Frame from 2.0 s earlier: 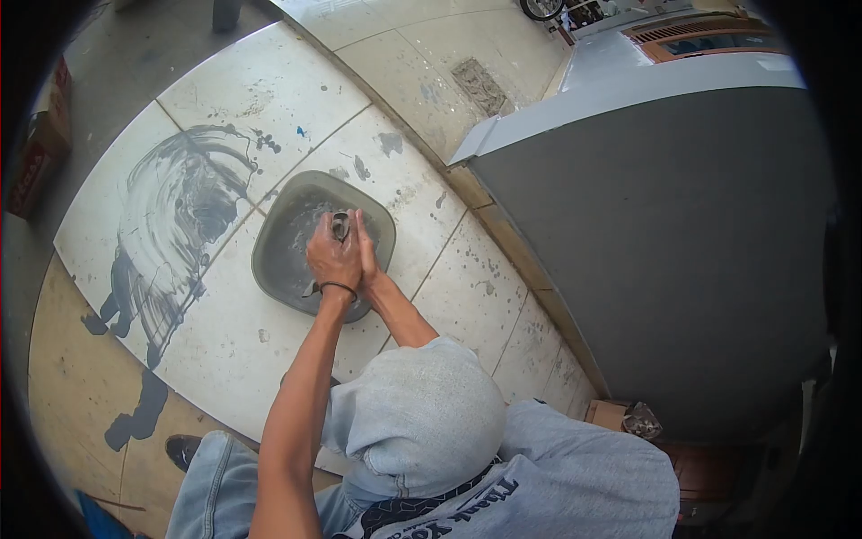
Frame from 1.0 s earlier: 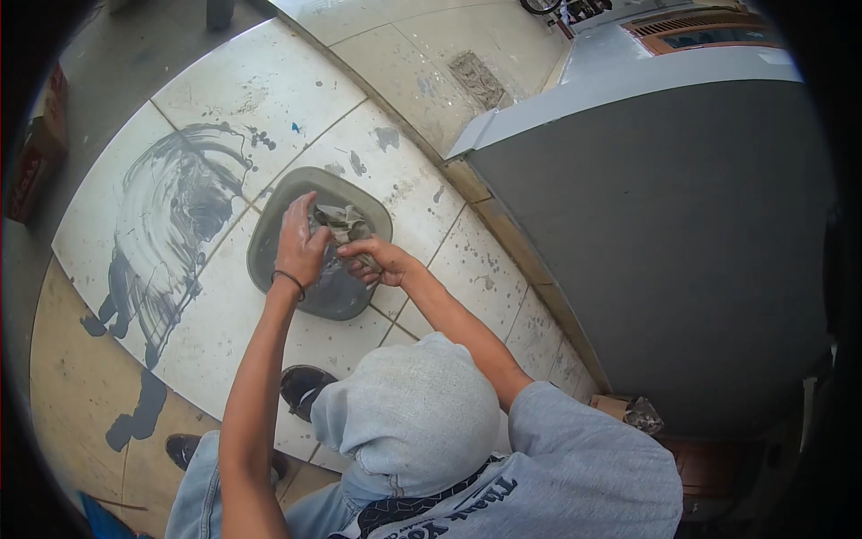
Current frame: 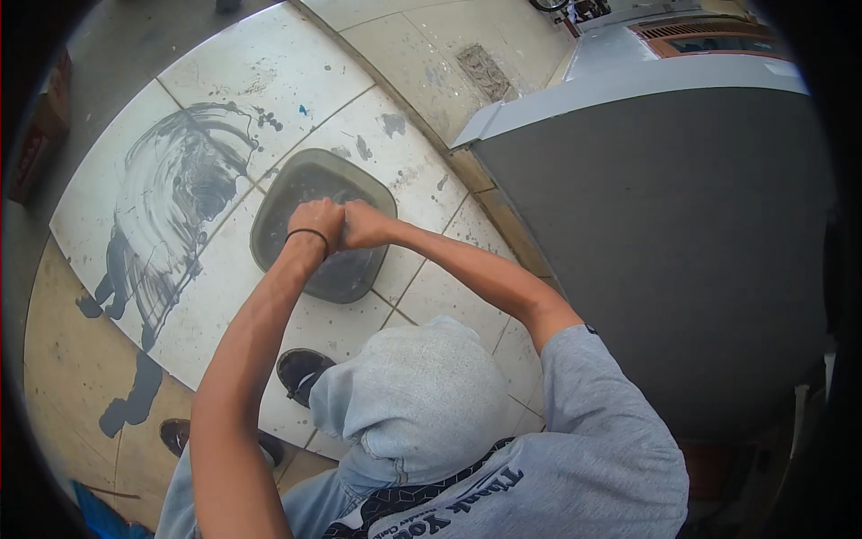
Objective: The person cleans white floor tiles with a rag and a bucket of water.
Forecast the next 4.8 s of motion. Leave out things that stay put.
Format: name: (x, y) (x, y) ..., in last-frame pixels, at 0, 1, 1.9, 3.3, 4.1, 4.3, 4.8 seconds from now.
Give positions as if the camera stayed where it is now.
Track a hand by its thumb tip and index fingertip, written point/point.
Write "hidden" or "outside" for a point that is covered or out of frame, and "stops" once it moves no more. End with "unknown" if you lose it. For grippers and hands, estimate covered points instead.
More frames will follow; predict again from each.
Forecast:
grey-green cloth rag: (342, 226) (329, 247) (344, 225) (310, 176) (218, 167) (212, 177) (213, 172)
left hand: (328, 234)/(327, 227) (336, 256)/(336, 263) (358, 233)/(351, 232) (232, 212)/(268, 201) (120, 211)/(115, 209) (143, 217)/(134, 216) (221, 192)/(206, 159)
right hand: (343, 246)/(350, 234) (325, 242)/(328, 236) (355, 231)/(354, 211) (380, 114)/(337, 114) (295, 115)/(306, 117) (250, 174)/(250, 146) (216, 155)/(260, 147)

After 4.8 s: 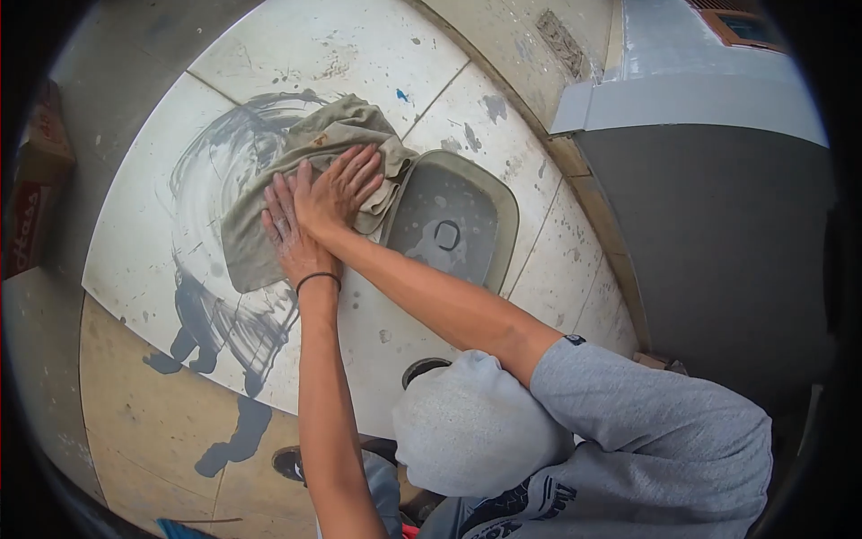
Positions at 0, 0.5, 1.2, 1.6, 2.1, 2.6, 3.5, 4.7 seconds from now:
grey-green cloth rag: (307, 186) (289, 169) (263, 217) (230, 202) (186, 296) (254, 360) (179, 314) (192, 358)
left hand: (324, 211)/(298, 173) (199, 319)/(170, 302) (162, 455)/(130, 422) outside outside/(265, 535) outside/(281, 538) outside outside
right hand: (306, 164)/(363, 147) (248, 125)/(272, 89) (251, 236)/(251, 201) (193, 192)/(188, 157) (165, 333)/(168, 321) (238, 362)/(254, 355) (169, 330)/(149, 316) (190, 339)/(185, 337)

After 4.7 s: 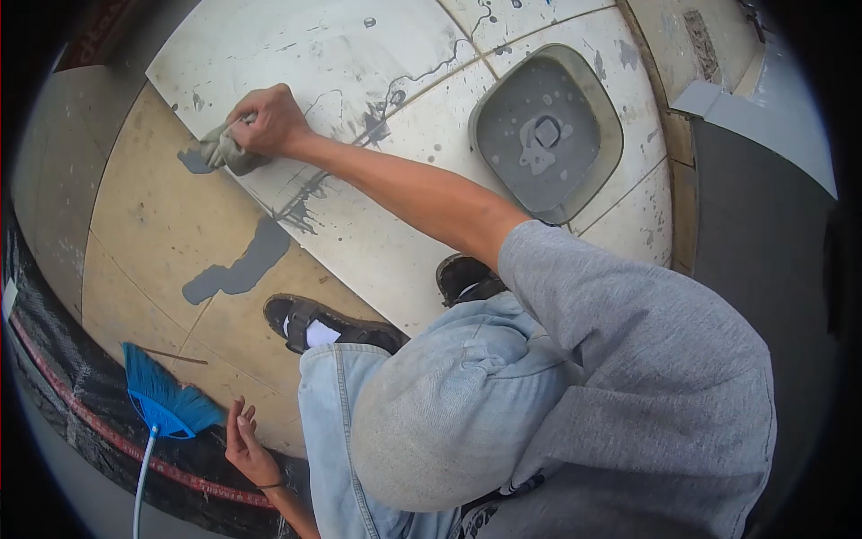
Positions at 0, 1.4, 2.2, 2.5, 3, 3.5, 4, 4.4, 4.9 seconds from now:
grey-green cloth rag: (232, 146) (326, 160) (503, 9) outside (384, 110) (471, 12) (277, 226) (345, 131) (247, 17)
left hand: (240, 419)/(235, 402) (250, 421)/(249, 404) (239, 423)/(239, 410) (239, 426)/(234, 413) (241, 419)/(237, 401) (240, 428)/(232, 412) (237, 443)/(228, 425) (238, 432)/(235, 417) (231, 441)/(222, 423)
right hand: (238, 124)/(234, 123) (335, 199)/(329, 191) outside outside (377, 116)/(378, 101) (460, 25)/outside (268, 233)/(254, 202) (380, 136)/(360, 146) (251, 41)/(251, 0)

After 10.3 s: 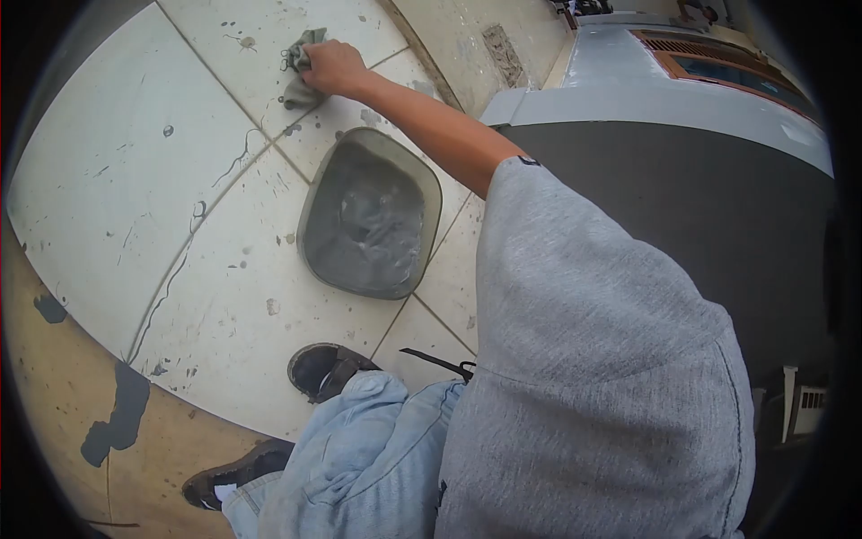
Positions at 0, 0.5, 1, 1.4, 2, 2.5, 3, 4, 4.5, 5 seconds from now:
grey-green cloth rag: hidden hidden (382, 220) (376, 214) (390, 211) (384, 208) (374, 110) hidden hidden hidden
grey square plastic basin: (369, 214) (369, 214) (369, 214) (369, 214) (377, 216) (373, 217) (358, 133) hidden hidden hidden

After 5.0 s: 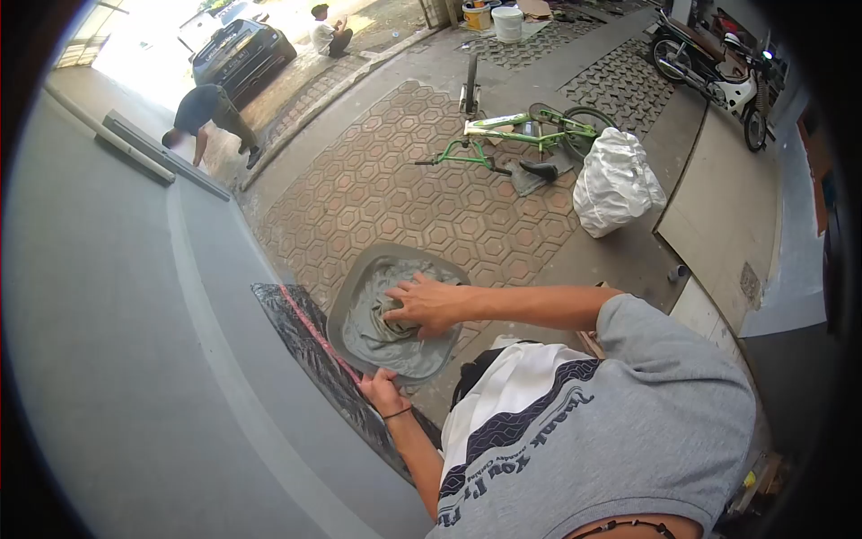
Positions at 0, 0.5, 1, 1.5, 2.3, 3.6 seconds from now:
grey-green cloth rag: (396, 313) (333, 182) (306, 119) (268, 108) (237, 88) (214, 72)
grey square plastic basin: (397, 313) (330, 177) (297, 118) (261, 107) (233, 87) (210, 73)
left hand: (390, 373)/(382, 365) (313, 212)/(310, 209) (278, 141)/(279, 139) (245, 122)/(246, 121) (222, 100)/(222, 100) (205, 81)/(206, 81)
right hand: (423, 334)/(389, 319) (323, 143)/(320, 137) (337, 57)/(341, 51) (224, 34)/(222, 28) (199, 38)/(198, 34) (193, 33)/(191, 32)

